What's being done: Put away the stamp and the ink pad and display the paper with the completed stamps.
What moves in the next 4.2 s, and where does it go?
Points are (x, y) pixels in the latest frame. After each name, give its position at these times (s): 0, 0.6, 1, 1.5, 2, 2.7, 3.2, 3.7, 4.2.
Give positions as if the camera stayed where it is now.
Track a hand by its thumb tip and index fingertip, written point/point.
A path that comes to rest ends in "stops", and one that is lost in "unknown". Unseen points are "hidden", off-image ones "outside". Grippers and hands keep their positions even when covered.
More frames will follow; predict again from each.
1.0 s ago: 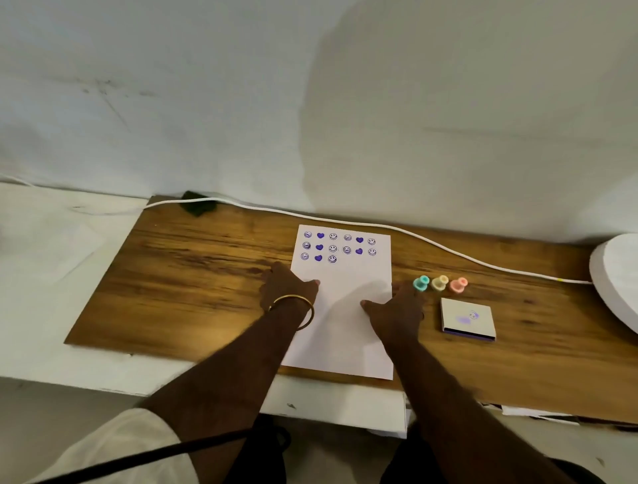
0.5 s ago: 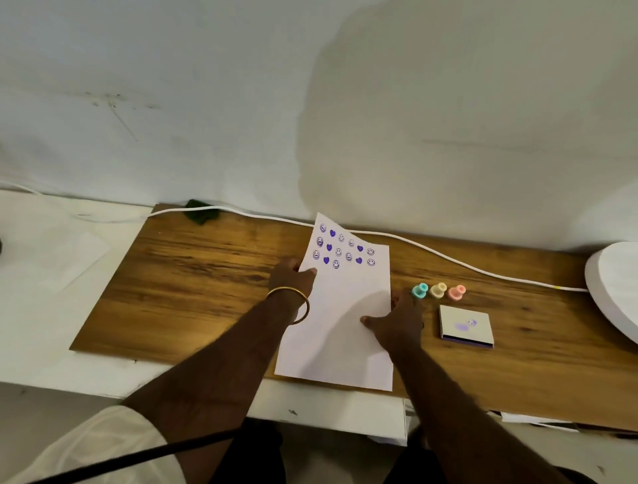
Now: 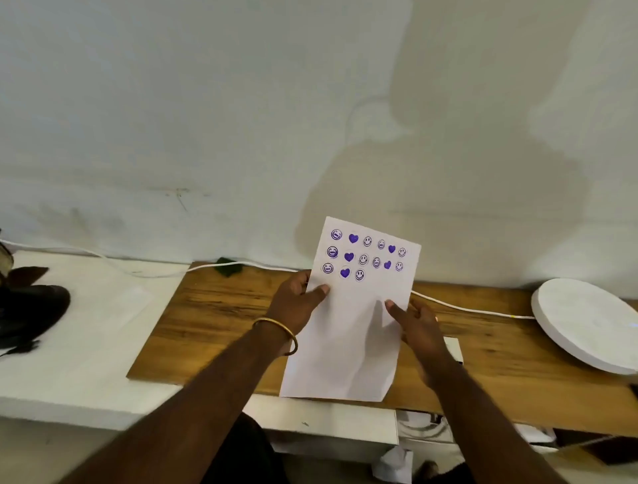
white paper with purple stamps: (352, 307) (398, 392) (407, 430) (421, 435) (417, 430) (410, 422) (410, 418) (371, 369) (348, 344)
left hand: (325, 287)/(327, 279) (322, 351)/(320, 335) (319, 370)/(311, 353) (320, 371)/(313, 360) (315, 373)/(308, 358) (313, 378)/(309, 353) (309, 373)/(303, 350) (286, 350)/(278, 335) (297, 335)/(298, 328)
right hand: (388, 301)/(397, 296) (466, 375)/(466, 362) (494, 413)/(493, 393) (522, 438)/(512, 402) (517, 425)/(517, 399) (507, 422)/(509, 396) (507, 424)/(500, 393) (450, 365)/(460, 334) (398, 331)/(402, 318)

